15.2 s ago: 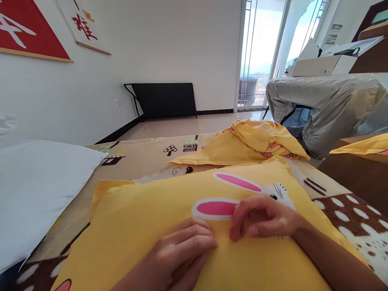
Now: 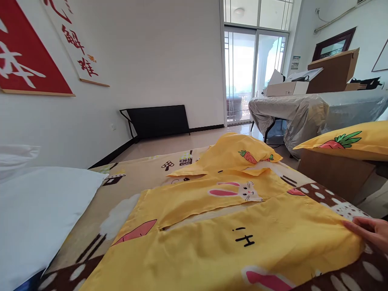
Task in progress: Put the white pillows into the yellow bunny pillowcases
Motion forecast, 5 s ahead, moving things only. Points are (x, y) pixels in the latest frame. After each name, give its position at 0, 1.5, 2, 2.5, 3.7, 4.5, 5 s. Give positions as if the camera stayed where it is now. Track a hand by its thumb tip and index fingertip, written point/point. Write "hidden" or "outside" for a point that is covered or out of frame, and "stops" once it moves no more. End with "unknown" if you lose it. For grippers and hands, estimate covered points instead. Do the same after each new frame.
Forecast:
empty yellow bunny pillowcase: (218, 230) (218, 242) (219, 241) (214, 238) (217, 225) (207, 225) (213, 223)
right hand: (343, 221)/(356, 235) (276, 237)/(271, 216) outside (205, 246)/(198, 227) (237, 181)/(236, 174) (230, 167)/(230, 166) (219, 186)/(217, 181)

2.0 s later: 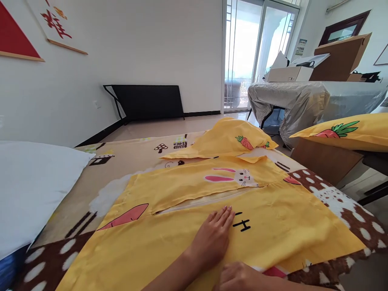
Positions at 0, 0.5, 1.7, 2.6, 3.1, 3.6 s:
empty yellow bunny pillowcase: (212, 218) (208, 216) (210, 205) (200, 205) (207, 203) (202, 205)
left hand: (224, 233)/(236, 214) (270, 273)/(273, 242) (182, 181)/(185, 174) (167, 172)/(165, 166) (200, 173)/(200, 168) (127, 204)/(133, 197)
right hand: outside (198, 223)/(192, 206) (232, 165)/(231, 159) (225, 152)/(225, 152) (214, 169)/(211, 165) (262, 165)/(261, 160)

